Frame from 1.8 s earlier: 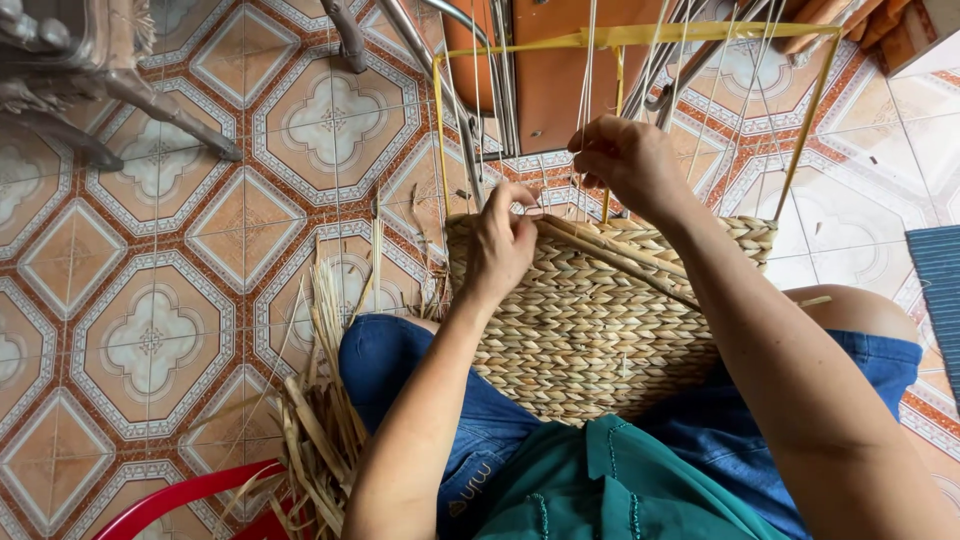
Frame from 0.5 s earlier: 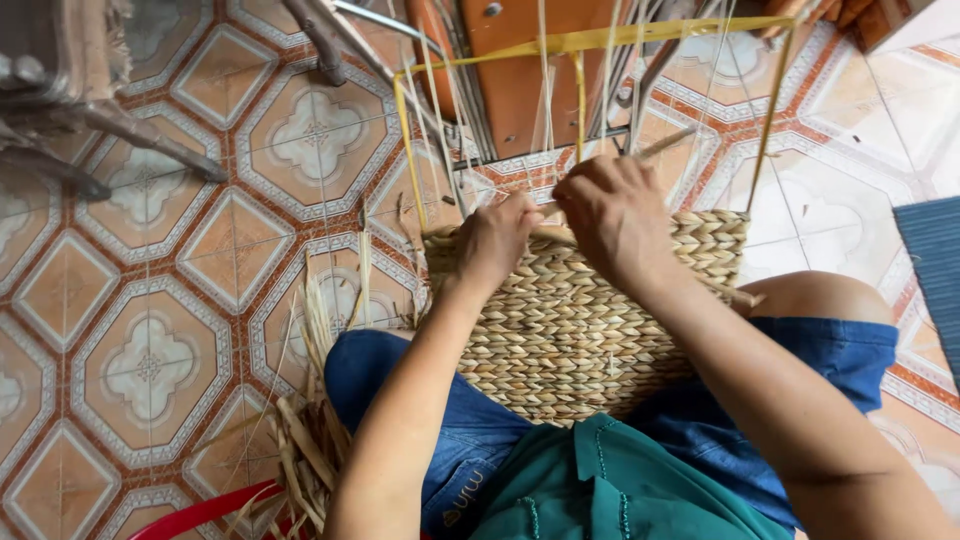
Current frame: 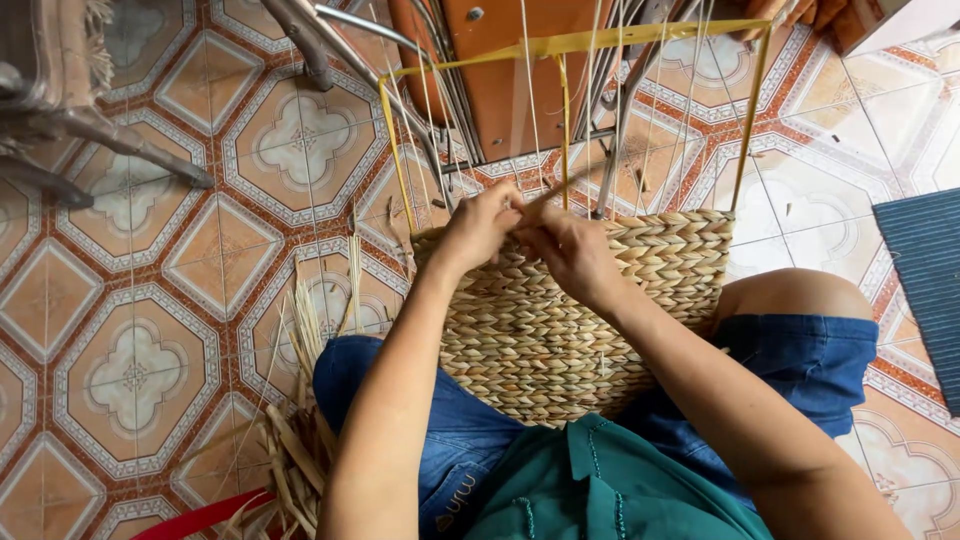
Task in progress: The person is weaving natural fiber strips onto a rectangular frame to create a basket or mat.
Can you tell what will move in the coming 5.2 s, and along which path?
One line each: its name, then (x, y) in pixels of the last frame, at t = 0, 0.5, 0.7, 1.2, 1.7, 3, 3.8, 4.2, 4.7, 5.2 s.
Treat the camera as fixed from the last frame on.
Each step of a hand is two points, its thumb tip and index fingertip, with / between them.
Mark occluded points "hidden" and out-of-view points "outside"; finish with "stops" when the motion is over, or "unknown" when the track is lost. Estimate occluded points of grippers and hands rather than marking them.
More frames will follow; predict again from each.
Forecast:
woven fiber panel on yellow rectangular frame: (573, 262) (572, 267) (570, 261) (571, 261) (568, 262) (574, 256) (564, 258) (569, 253) (552, 262) (562, 257)
dried fiber strip: (570, 183) (596, 295) (597, 296) (559, 214) (567, 189) (535, 144) (580, 196) (594, 239) (594, 166) (709, 195)
left hand: (518, 211)/(519, 215) (515, 214)/(521, 213) (498, 219)/(492, 205) (540, 215)/(535, 218) (530, 213)/(528, 216) (548, 207)/(541, 211) (541, 209)/(549, 202) (534, 211)/(529, 186) (560, 212)/(557, 211) (565, 199)/(574, 206)
right hand: (526, 229)/(530, 225) (580, 233)/(611, 234) (585, 233)/(606, 221) (563, 215)/(562, 203) (553, 212)/(548, 209) (551, 172)/(552, 140) (591, 187)/(597, 176) (638, 232)/(630, 242) (596, 186)/(584, 183) (589, 196)/(595, 192)

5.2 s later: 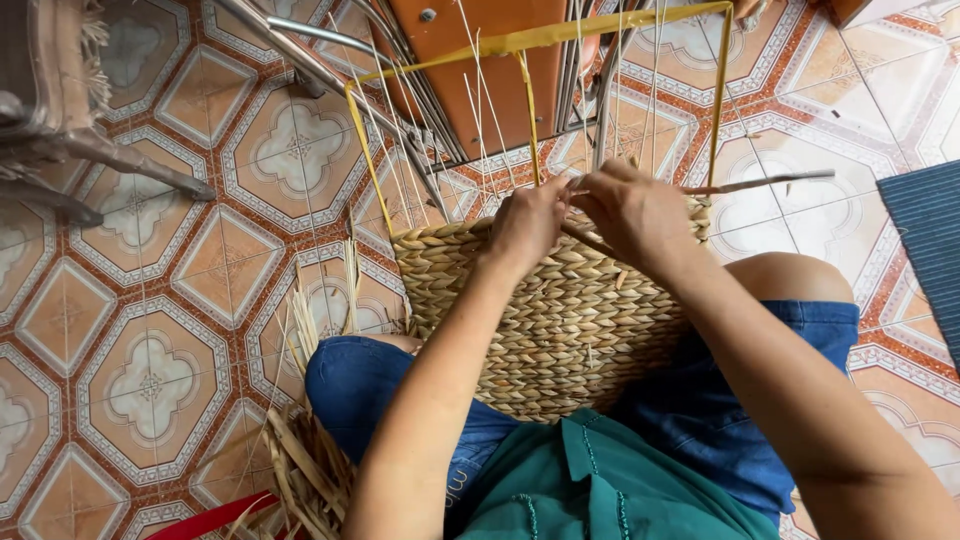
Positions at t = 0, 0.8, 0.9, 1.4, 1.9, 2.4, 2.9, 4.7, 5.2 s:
dried fiber strip: (698, 189) (615, 196) (597, 185) (610, 201) (606, 238) (609, 235) (617, 239) hidden hidden
left hand: (554, 200)/(564, 206) (580, 213)/(578, 209) (578, 207)/(575, 204) (576, 203)/(588, 191) (495, 217)/(496, 197) (399, 286)/(412, 277) (401, 300)/(408, 286) (286, 403)/(275, 393) (262, 435)/(265, 437)
right hand: (573, 197)/(580, 193) (621, 209)/(607, 184) (614, 195)/(599, 166) (606, 204)/(616, 184) (631, 228)/(651, 218) (634, 218)/(645, 217) (638, 211)/(650, 205) unknown

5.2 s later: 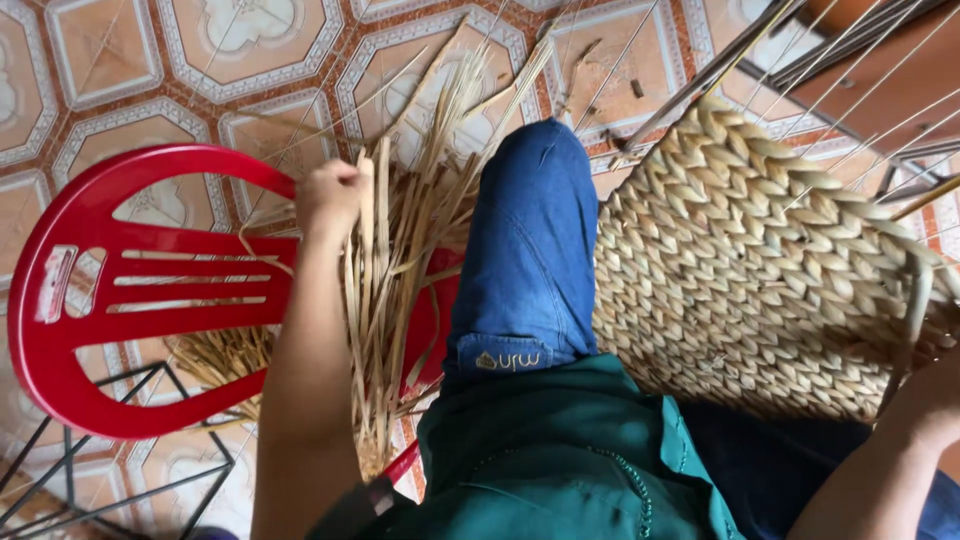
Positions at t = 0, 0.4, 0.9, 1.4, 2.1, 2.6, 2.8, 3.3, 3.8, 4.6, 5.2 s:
woven fiber panel on yellow rectangular frame: hidden hidden outside (906, 302) (895, 292) (900, 293) (900, 291) (848, 299) (849, 293) (872, 295) (888, 288)
dried fiber strip: (366, 240) (237, 314) (728, 341) (903, 387) outside outside outside outside (945, 329) outside outside
left hand: (360, 178)/(358, 181) (121, 70)/(142, 78) outside outside outside outside outside (910, 271)/(924, 280) outside/(947, 276) outside/(938, 285) outside

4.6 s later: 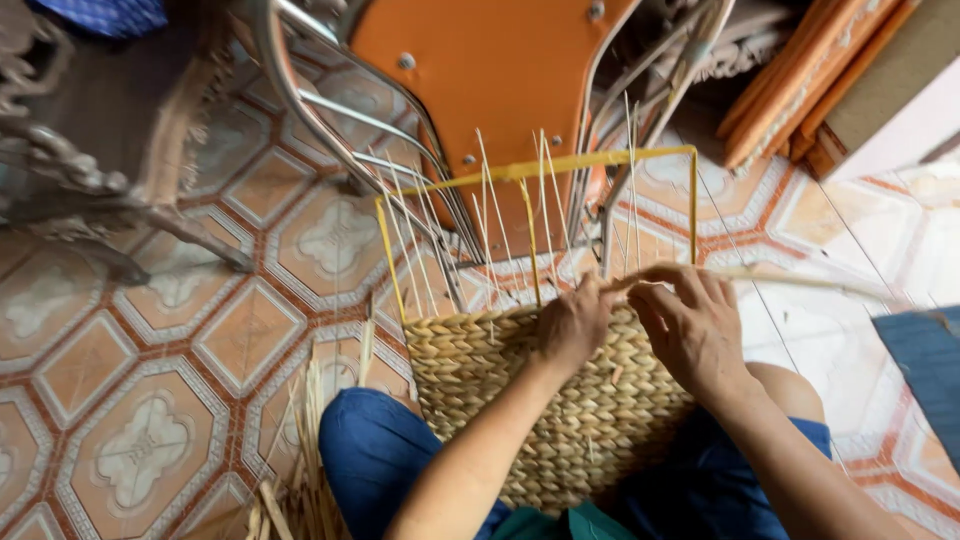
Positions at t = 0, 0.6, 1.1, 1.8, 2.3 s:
dried fiber strip: (735, 274) (787, 231) (656, 301) (664, 303) (654, 256)
left hand: (615, 293)/(602, 301) (617, 286)/(623, 278) (632, 295)/(640, 287) stops
right hand: (634, 305)/(638, 291) (698, 262)/(683, 265) (664, 309)/(681, 298) (696, 310)/(691, 301) (652, 287)/(651, 283)

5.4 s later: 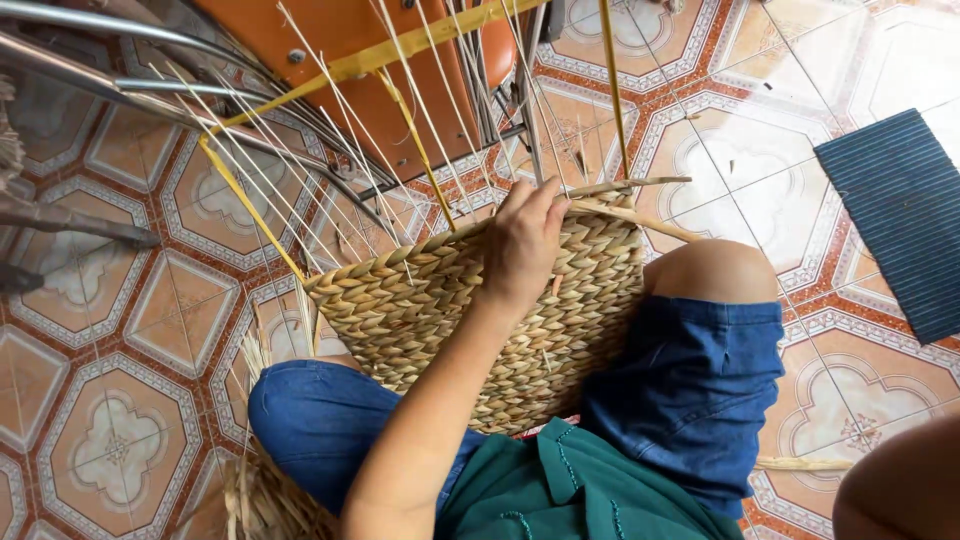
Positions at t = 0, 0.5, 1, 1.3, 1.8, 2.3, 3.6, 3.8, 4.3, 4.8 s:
long dried fiber strip: hidden (735, 204) (785, 187) (725, 176) (678, 78) (778, 248) (677, 61) (759, 93) (819, 197) (749, 160)
left hand: (565, 205)/(557, 182) (556, 206)/(551, 199) (564, 194)/(554, 194) (563, 186)/(557, 179) (569, 196)/(566, 190) (583, 191)/(587, 184) (592, 183)/(581, 182) (591, 191)/(590, 177) (602, 180)/(612, 169) (584, 182)/(574, 163)
right hand: (880, 217)/(872, 199) (580, 195)/(585, 181) (576, 202)/(591, 188) (616, 227)/(628, 211) (594, 182)/(590, 172) (624, 184)/(624, 149) (616, 188)/(610, 166) (616, 163)/(614, 146) (627, 173)/(641, 145) (644, 181)/(660, 171)

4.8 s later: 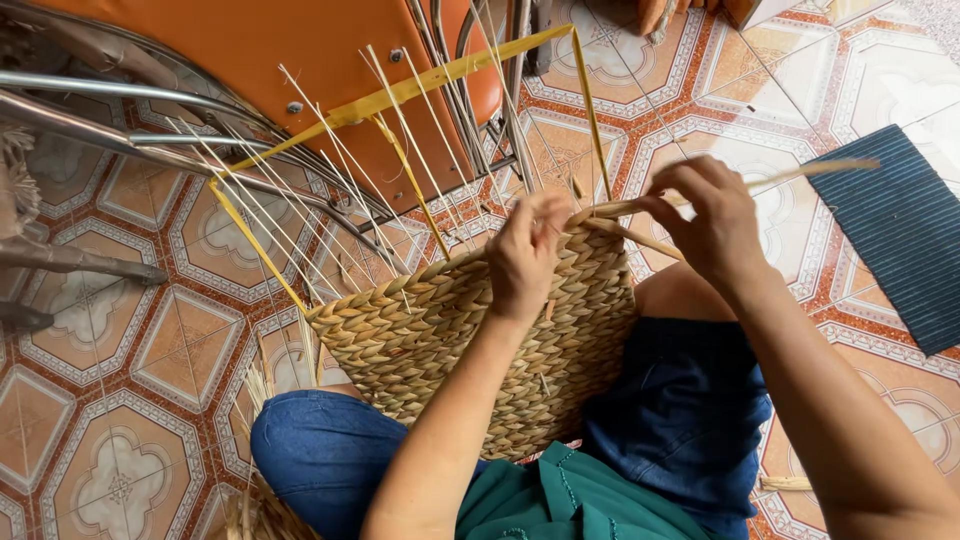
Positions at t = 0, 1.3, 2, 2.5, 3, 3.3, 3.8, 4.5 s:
long dried fiber strip: (735, 186) (754, 273) (796, 280) (824, 186) (548, 154) (547, 144) (506, 211) (447, 163)
left hand: (576, 210)/(566, 192) (589, 201)/(583, 203) (633, 206)/(622, 187) (613, 194)/(613, 192) (579, 185)/(579, 182) (588, 175)/(576, 176) (584, 258)/(590, 256) (577, 209)/(581, 189)
right hand: (634, 208)/(650, 198) (601, 147)/(582, 136) (736, 151)/(722, 153) (639, 203)/(631, 197) (615, 198)/(600, 187) (618, 215)/(601, 198) (622, 211)/(618, 177) (600, 190)/(598, 182)

